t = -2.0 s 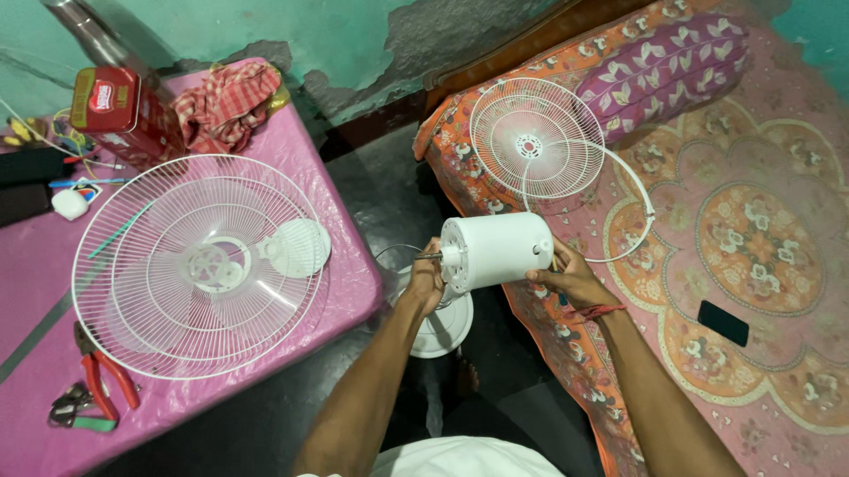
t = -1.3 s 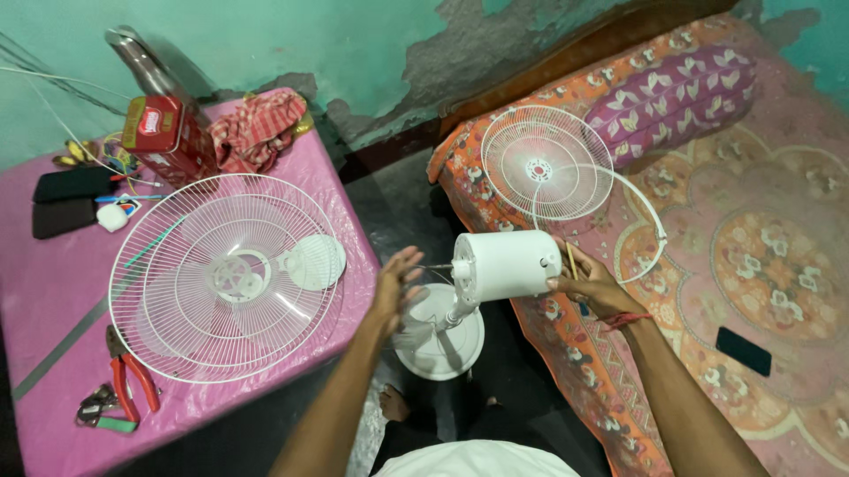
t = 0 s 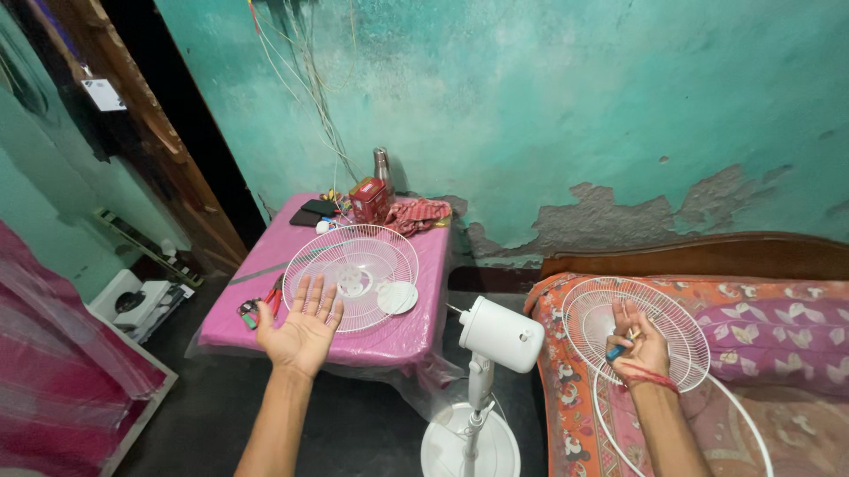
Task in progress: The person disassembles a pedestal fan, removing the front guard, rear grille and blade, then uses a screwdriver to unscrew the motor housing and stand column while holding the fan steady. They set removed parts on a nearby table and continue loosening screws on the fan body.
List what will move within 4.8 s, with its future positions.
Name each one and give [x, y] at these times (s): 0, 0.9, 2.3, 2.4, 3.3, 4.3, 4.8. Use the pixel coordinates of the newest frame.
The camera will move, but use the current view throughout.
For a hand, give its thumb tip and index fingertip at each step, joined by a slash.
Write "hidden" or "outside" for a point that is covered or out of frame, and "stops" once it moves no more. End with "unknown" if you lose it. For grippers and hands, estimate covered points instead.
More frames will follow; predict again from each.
white pedestal fan body: [491, 347] [491, 347] [509, 355] [509, 354] [475, 350] [483, 354] [492, 353]
blue-handled screwdriver: [622, 346] [636, 352] [597, 366] [593, 361] [537, 344] [536, 351] [546, 368]
left hand: [256, 298]/[309, 276] [266, 308]/[317, 284] [499, 383]/[495, 369] [505, 372]/[503, 358] [479, 392]/[443, 358] [442, 388]/[440, 368] [469, 384]/[480, 382]
right hand: [642, 300]/[628, 290] [652, 313]/[637, 298] [568, 352]/[568, 346] [567, 351]/[565, 345] [510, 335]/[512, 336] [507, 337]/[510, 337] [511, 336]/[518, 343]

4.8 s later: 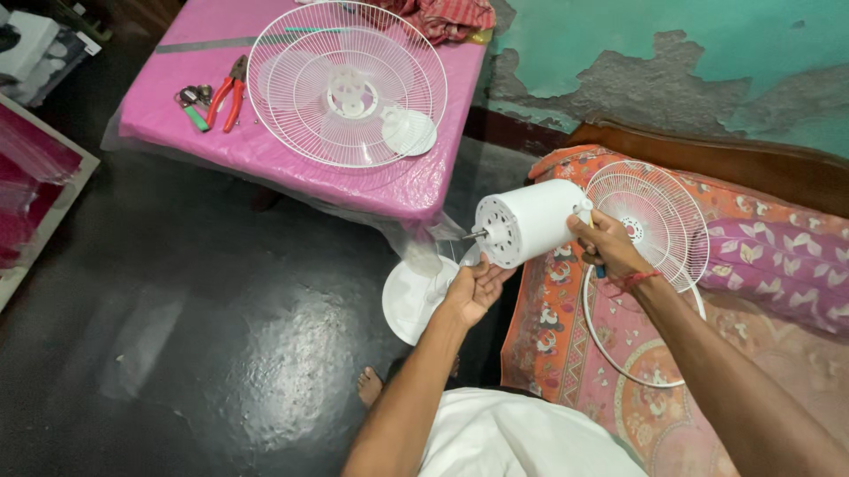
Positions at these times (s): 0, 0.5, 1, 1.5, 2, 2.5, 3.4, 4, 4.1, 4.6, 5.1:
white pedestal fan body: [525, 225] [524, 229] [529, 231] [529, 231] [525, 235] [531, 232] [533, 244] [541, 231] [543, 231] [544, 231] [545, 246]
blue-handled screwdriver: [597, 261] [595, 261] [629, 248] [489, 126] [330, 117] [338, 121] stops
left hand: [488, 254]/[500, 253] [494, 254]/[507, 254] [453, 205]/[459, 192] [468, 173]/[470, 159] [319, 136]/[315, 136] [456, 223]/[505, 162] [479, 255]/[540, 206] [501, 228]/[542, 205] [516, 234]/[550, 214] [523, 229]/[546, 218] [498, 237]/[528, 217]
right hand: [570, 217]/[569, 224] [568, 216]/[567, 224] [620, 249]/[603, 241] [482, 116]/[462, 103] [557, 202]/[578, 189] [487, 285]/[581, 254] [492, 271]/[568, 264] [522, 266]/[586, 269] [530, 260]/[579, 258] [531, 261]/[569, 258] [514, 287]/[569, 283]

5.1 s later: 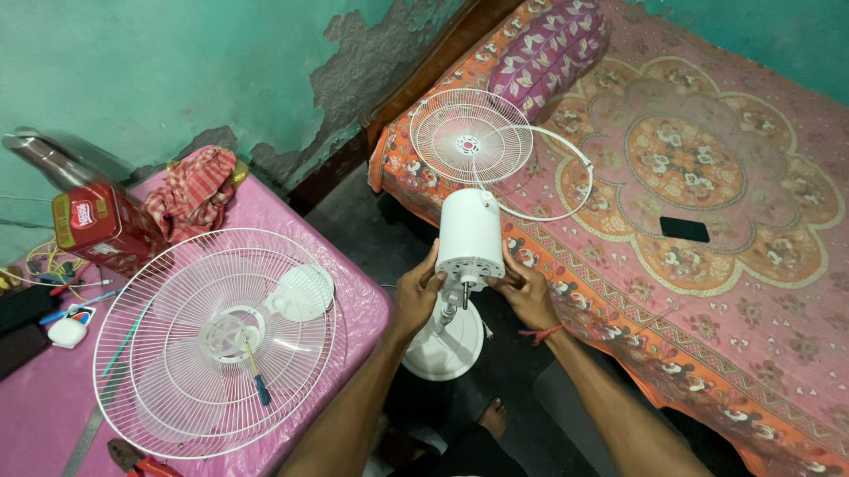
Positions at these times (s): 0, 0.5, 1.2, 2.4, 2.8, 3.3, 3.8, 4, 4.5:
left hand: [443, 275]/[437, 242] [441, 288]/[433, 242] [451, 287]/[437, 238] [455, 269]/[455, 226] [448, 272]/[456, 229] [405, 294]/[398, 270] [399, 328]/[386, 310] [412, 356]/[396, 340] [398, 437]/[379, 422]
right hand: [489, 283]/[504, 240] [483, 293]/[508, 237] [469, 292]/[510, 237] [469, 289]/[483, 265] [467, 292]/[480, 269] [531, 271]/[534, 233] [490, 264]/[477, 251] [468, 276]/[454, 259] [437, 303]/[421, 283]

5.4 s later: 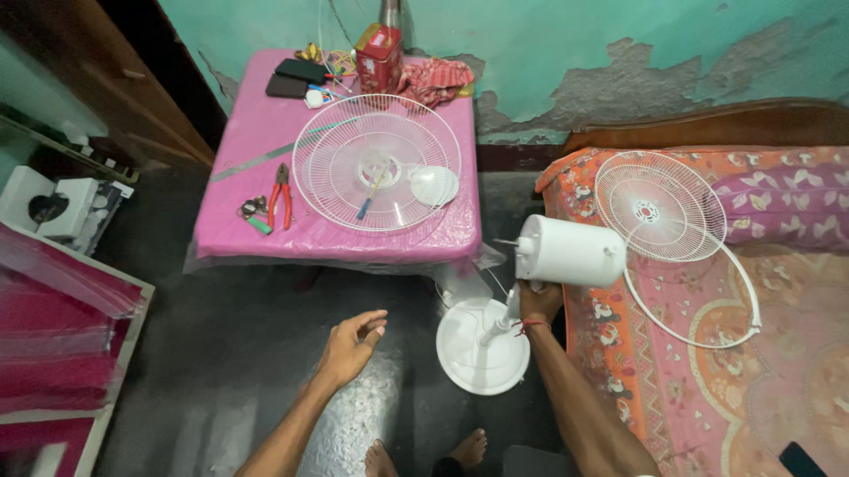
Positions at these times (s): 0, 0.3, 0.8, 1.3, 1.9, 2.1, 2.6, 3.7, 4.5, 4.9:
white pedestal fan body: [560, 257] [570, 289] [561, 282] [547, 289] [499, 281] [493, 279] [476, 284] [445, 297] [463, 302] [463, 302]
left hand: [379, 331]/[382, 310] [351, 340]/[356, 321] [355, 354]/[359, 335] [368, 404]/[368, 383] [345, 417]/[342, 396] [347, 417]/[344, 396] [355, 433]/[351, 411] [359, 469]/[355, 444] [365, 271]/[359, 280] [381, 199]/[376, 194]
right hand: [516, 267]/[532, 264] [522, 274]/[546, 276] [511, 307]/[529, 299] [503, 307]/[506, 301] [489, 283]/[507, 286] [481, 285]/[502, 288] [464, 306]/[474, 303] [436, 314]/[453, 303] [590, 195]/[570, 190] [565, 190]/[555, 190]

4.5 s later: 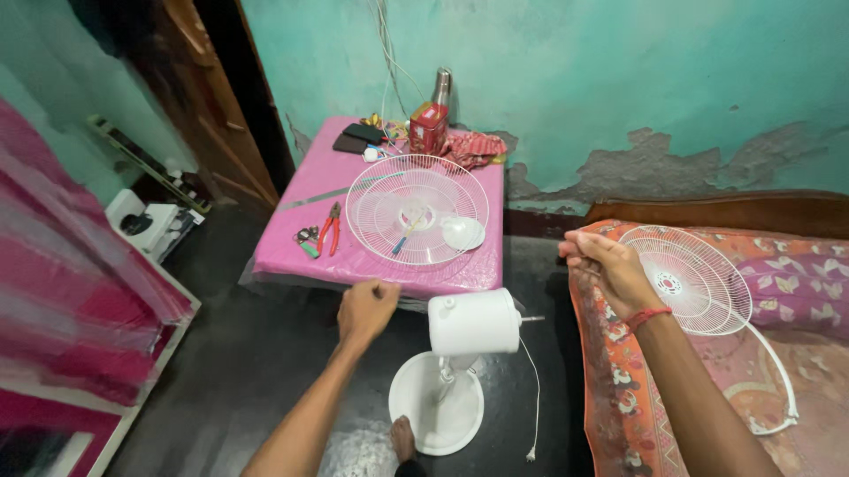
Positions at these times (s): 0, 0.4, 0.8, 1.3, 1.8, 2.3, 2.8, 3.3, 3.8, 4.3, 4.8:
white pedestal fan body: [470, 330] [470, 330] [470, 330] [470, 330] [479, 328] [478, 331] [488, 310] [488, 307] [487, 309] [487, 316] [478, 348]
blue-handled screwdriver: [405, 237] [411, 226] [417, 230] [486, 214] [559, 357] [552, 362] [533, 379] [531, 354] [526, 356] [512, 353] [507, 348]
left hand: [393, 286]/[387, 295] [415, 240]/[411, 236] [417, 231]/[414, 235] [484, 205]/[487, 214] [481, 356]/[473, 304] [464, 366]/[446, 351] [497, 348]/[484, 318] [492, 335]/[478, 316] [492, 335]/[479, 316] [493, 338]/[476, 315] [499, 369]/[481, 355]
right hand: [586, 239]/[570, 237] [574, 244]/[566, 245] [580, 245]/[572, 247] [493, 226]/[488, 215] [580, 370]/[567, 359] [553, 368]/[554, 358] [534, 383]/[534, 368] [533, 358]/[537, 349] [526, 360]/[530, 348] [515, 363]/[516, 354] [511, 367]/[510, 356]

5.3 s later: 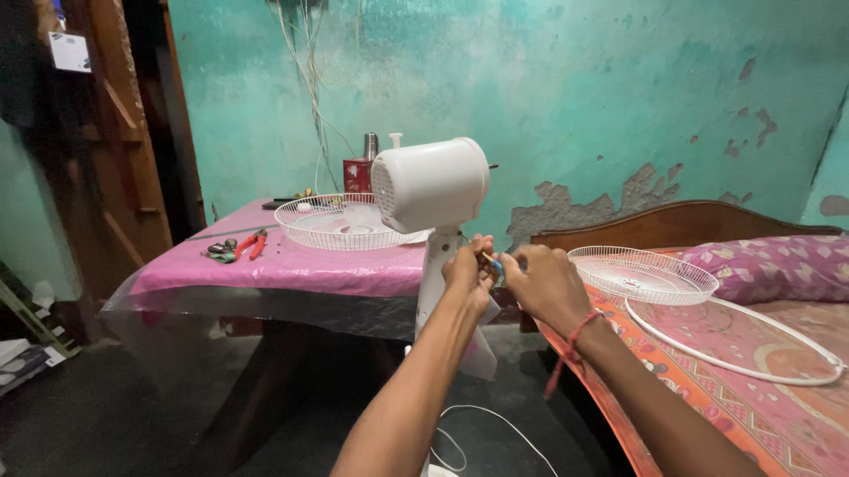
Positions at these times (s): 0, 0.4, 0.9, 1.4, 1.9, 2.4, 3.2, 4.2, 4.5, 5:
blue-handled screwdriver: [488, 258] [498, 245] [495, 246] [493, 249] [494, 245] [500, 252] [494, 251] [537, 285] [549, 260] [568, 254]
left hand: [483, 227]/[490, 229] [485, 221]/[498, 231] [484, 228]/[498, 230] [490, 227]/[501, 223] [495, 226]/[500, 236] [484, 236]/[500, 230] [460, 222]/[464, 217] [465, 271]/[474, 271] [344, 275]/[339, 277] [296, 246]/[297, 245]
right hand: [503, 257]/[513, 269] [513, 255]/[513, 241] [511, 251]/[513, 254] [511, 255]/[517, 259] [518, 268]/[510, 256] [514, 265]/[514, 249] [521, 267]/[513, 259] [562, 301]/[561, 278] [572, 275]/[572, 265] [594, 272]/[588, 278]

